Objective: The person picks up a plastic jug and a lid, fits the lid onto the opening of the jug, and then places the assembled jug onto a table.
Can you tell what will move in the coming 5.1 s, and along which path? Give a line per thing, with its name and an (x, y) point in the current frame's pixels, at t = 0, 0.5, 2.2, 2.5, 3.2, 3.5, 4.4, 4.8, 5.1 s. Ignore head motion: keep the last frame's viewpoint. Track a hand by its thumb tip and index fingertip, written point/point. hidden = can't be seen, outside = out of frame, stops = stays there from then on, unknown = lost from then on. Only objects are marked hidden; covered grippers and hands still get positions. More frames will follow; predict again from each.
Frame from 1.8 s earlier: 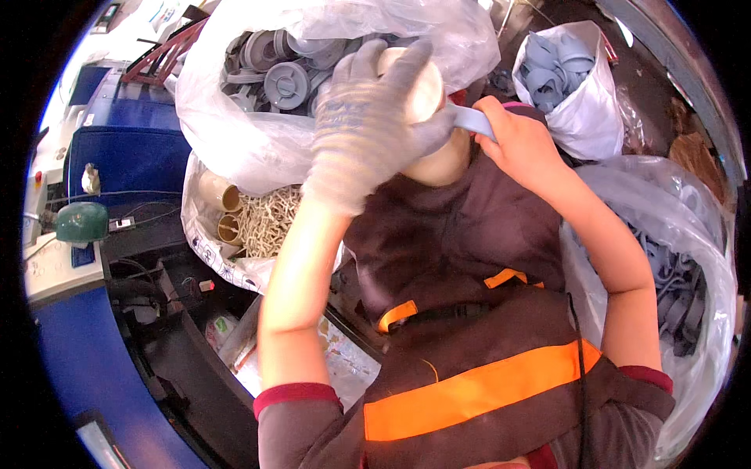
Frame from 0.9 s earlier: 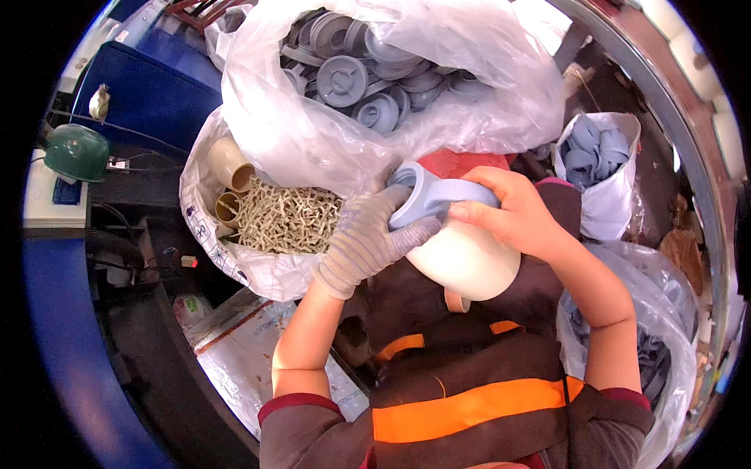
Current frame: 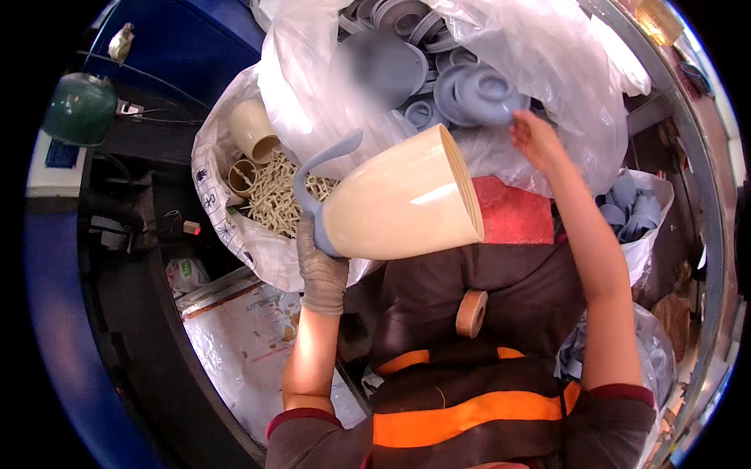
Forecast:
cream jug with blue-grey handle: (397, 202) (443, 222) (487, 279) (574, 393) hidden hidden hidden hidden hidden
round blue-grey lid: (483, 94) (538, 237) (546, 295) (553, 412) hidden hidden hidden hidden hidden
cream plastic jug body: hidden hidden hidden hidden hidden hidden (241, 339) (249, 343) (255, 329)
thin cream plastic sprue: hidden hidden hidden hidden hidden hidden hidden (283, 337) (271, 319)
left hand: (302, 215)/(328, 202) (335, 221)/(364, 198) (357, 252)/(379, 204) (485, 253)/(489, 222) (459, 238)/(465, 237) (432, 247)/(438, 245) (261, 309)/(240, 302) (239, 337)/(220, 346) (220, 345)/(232, 341)
right hand: (519, 111)/(515, 115) (552, 277)/(552, 225) (569, 278)/(559, 266) (570, 336)/(555, 337) unknown

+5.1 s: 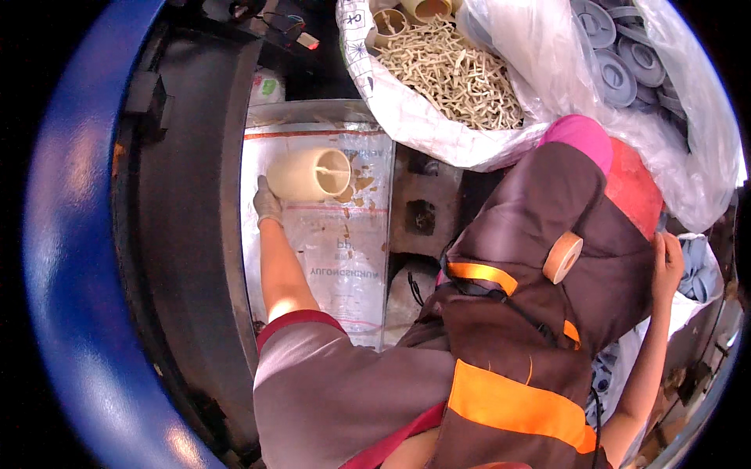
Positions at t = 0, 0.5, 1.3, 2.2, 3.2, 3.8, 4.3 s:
cream plastic jug body: (309, 175) (525, 226) (599, 302) (592, 296) (616, 330) (598, 312) (606, 311)
blue-grey spout top with handle: hidden hidden hidden hidden (635, 377) (660, 255) (669, 270)
thin cream plastic sprue: (332, 172) (520, 242) (604, 212) hidden hidden hidden hidden
left hand: (262, 175)/(275, 177) (503, 149)/(516, 159) (608, 255)/(586, 262) (630, 216)/(629, 239) (669, 299)/(667, 284) (646, 263)/(649, 261) (664, 206)/(661, 257)
right hand: (661, 238)/(660, 239) (554, 287)/(580, 247) (610, 309)/(638, 275) (679, 330)/(672, 327) (657, 360)/(653, 355) (672, 289)/(656, 262) (688, 310)/(677, 293)

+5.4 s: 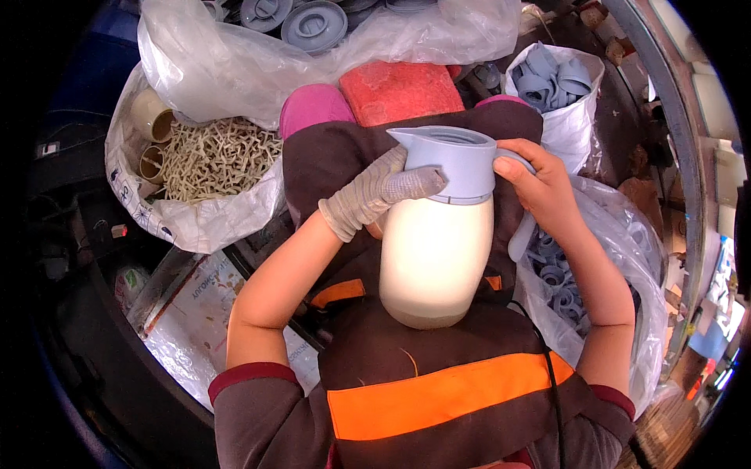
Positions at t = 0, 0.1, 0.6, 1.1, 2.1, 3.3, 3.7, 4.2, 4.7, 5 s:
cream plastic jug body: (435, 258) (434, 257) (437, 267) (510, 131) (443, 155) (434, 238) (433, 238) (436, 240) (434, 246) (433, 255)
blue-grey spout top with handle: (448, 164) (446, 163) (462, 179) (615, 54) (580, 115) (469, 133) (469, 136) (468, 145) (463, 155) (456, 164)
left hand: (448, 176)/(462, 145) (442, 175)/(459, 147) (460, 215)/(473, 159) (392, 174)/(393, 163) (397, 150)/(387, 138) (427, 157)/(455, 134) (421, 133)/(461, 133) (427, 129)/(467, 146) (442, 151)/(469, 146) (448, 172)/(466, 153)
right hand: (497, 162)/(492, 154) (493, 161)/(487, 153) (512, 184)/(492, 179) (649, 99)/(614, 102) (601, 142)/(551, 138) (519, 137)/(500, 153) (517, 136)/(503, 152) (514, 143)/(503, 157) (506, 159)/(496, 157) (498, 174)/(490, 169)

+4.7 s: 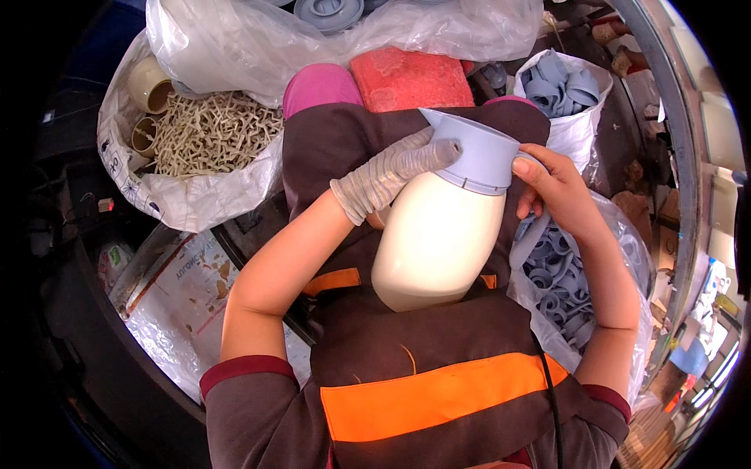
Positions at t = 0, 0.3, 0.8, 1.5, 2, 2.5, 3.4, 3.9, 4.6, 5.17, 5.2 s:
tan tape-like roll: (377, 218) (377, 218) (371, 203) (367, 193) (502, 22) outside (404, 198) stops
cream plastic jug body: (438, 240) (436, 249) (439, 258) (444, 101) (466, 114) (453, 104) (491, 128) (356, 123) (305, 91) (321, 94) (318, 96)
blue-grey spout top with handle: (475, 151) (467, 159) (484, 175) (471, 48) (513, 85) (445, 42) (506, 40) (259, 85) (214, 124) (223, 133) (220, 136)
left hand: (459, 144)/(480, 143) (463, 166)/(477, 149) (460, 176)/(473, 142) (404, 223)/(412, 182) (533, 51)/outside unknown
right hand: (518, 159)/(504, 157) (508, 174)/(498, 167) (522, 212)/(501, 168) (489, 89)/(511, 34) (486, 90)/(501, 39) (494, 109)/(514, 92) (544, 94)/(538, 89) (398, 6)/(393, 16) (479, 19)/(461, 25) (432, 67)/(446, 39) (433, 65)/(446, 39)

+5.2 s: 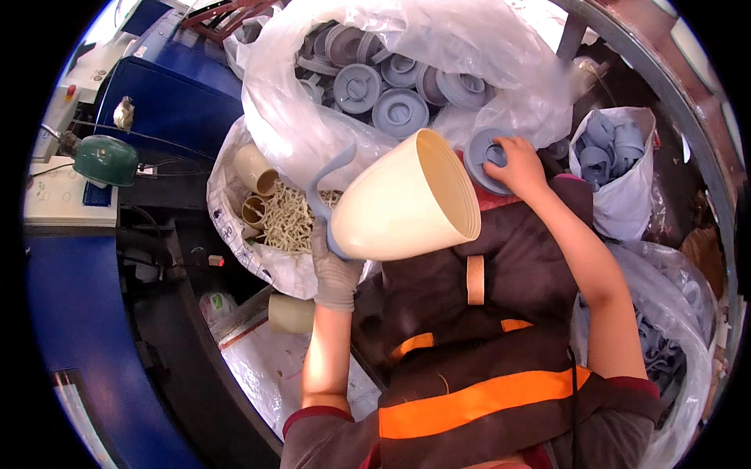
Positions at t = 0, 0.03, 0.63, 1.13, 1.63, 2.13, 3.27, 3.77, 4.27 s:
cream plastic jug body: (405, 202) (403, 204) (422, 228) (451, 225) (520, 303) hidden hidden hidden hidden
blue-grey spout top with handle: (331, 232) (329, 234) (355, 235) (354, 229) (461, 230) hidden hidden hidden hidden
round blue-grey lid: (493, 161) (491, 160) (493, 227) (533, 229) (568, 356) hidden hidden hidden hidden
cream plastic jug body: (291, 314) (291, 314) (291, 314) (291, 314) (291, 314) (291, 314) (353, 265) (424, 214) (445, 318)
left hand: (314, 220)/(339, 208) (313, 221)/(338, 208) (342, 222)/(367, 210) (336, 223)/(359, 203) (405, 195)/(416, 177) (337, 206)/(339, 200) (318, 324)/(303, 318) (349, 273)/(337, 245) (436, 303)/(428, 284)
right hand: (490, 165)/(497, 135) (490, 164)/(497, 135) (496, 251)/(499, 196) (548, 166)/(504, 126) (528, 257)/(518, 229) unknown

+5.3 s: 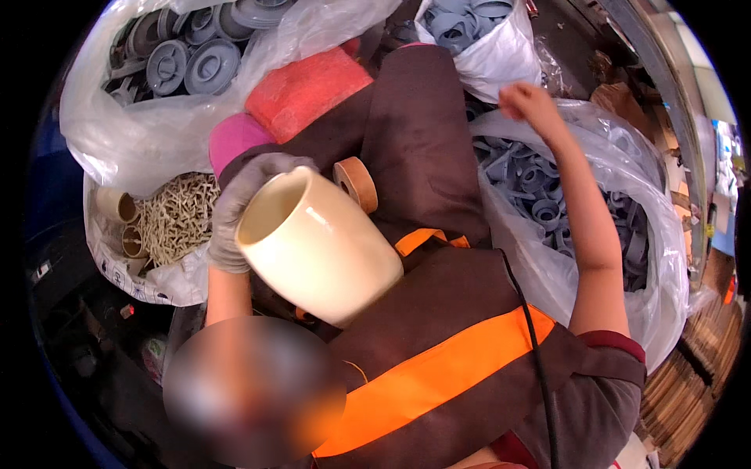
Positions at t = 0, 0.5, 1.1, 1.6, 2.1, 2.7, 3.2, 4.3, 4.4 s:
tan tape-like roll: (356, 185) (356, 185) (356, 185) hidden hidden hidden hidden (265, 44) (279, 50)
cream plastic jug body: (319, 246) (324, 241) (325, 237) (320, 244) (315, 249) (318, 268) (284, 124) (330, 128) (328, 124)
blue-grey spout top with handle: hidden hidden (494, 91) (312, 121) (287, 146) (284, 182) outside (338, 65) (340, 65)
left hand: (244, 171)/(277, 178) (278, 171)/(297, 161) (272, 167)/(299, 160) (226, 142)/(304, 132) (219, 157)/(284, 132) (260, 210)/(297, 158) (265, 170)/(282, 161) (299, 78)/outside (316, 75)/outside
right hand: (499, 93)/(498, 101) (498, 174)/(502, 169) (527, 132)/(539, 106) (383, 83)/(363, 73) (326, 107)/(321, 102) (330, 151)/(328, 140) outside/(447, 22) (341, 87)/(345, 56) (351, 90)/(354, 53)

